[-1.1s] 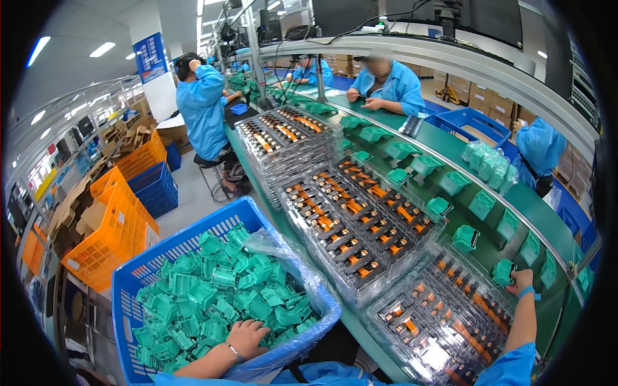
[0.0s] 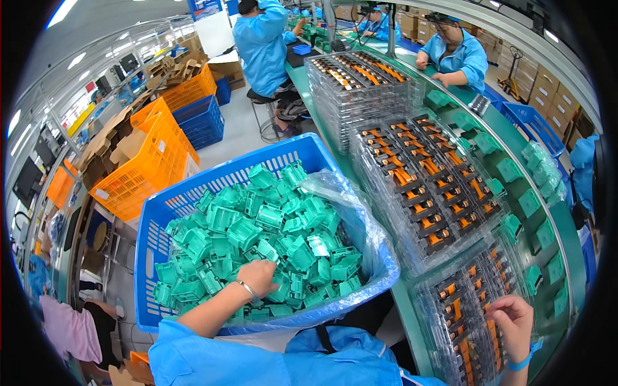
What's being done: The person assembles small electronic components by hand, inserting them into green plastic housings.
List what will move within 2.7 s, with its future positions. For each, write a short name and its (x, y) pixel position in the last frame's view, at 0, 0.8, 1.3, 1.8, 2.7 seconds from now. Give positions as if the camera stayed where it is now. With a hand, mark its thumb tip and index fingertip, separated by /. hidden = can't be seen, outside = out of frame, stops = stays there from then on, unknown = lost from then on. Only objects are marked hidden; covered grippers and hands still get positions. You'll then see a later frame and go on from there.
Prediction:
left hand: (277, 284)/(272, 268) (325, 326)/(322, 318) (323, 340)/(332, 338) (320, 340)/(316, 334) (310, 355)/(318, 346)
right hand: (495, 313)/(496, 309) (460, 334)/(463, 323) (459, 345)/(462, 334) (454, 342)/(456, 334) (452, 342)/(454, 336)

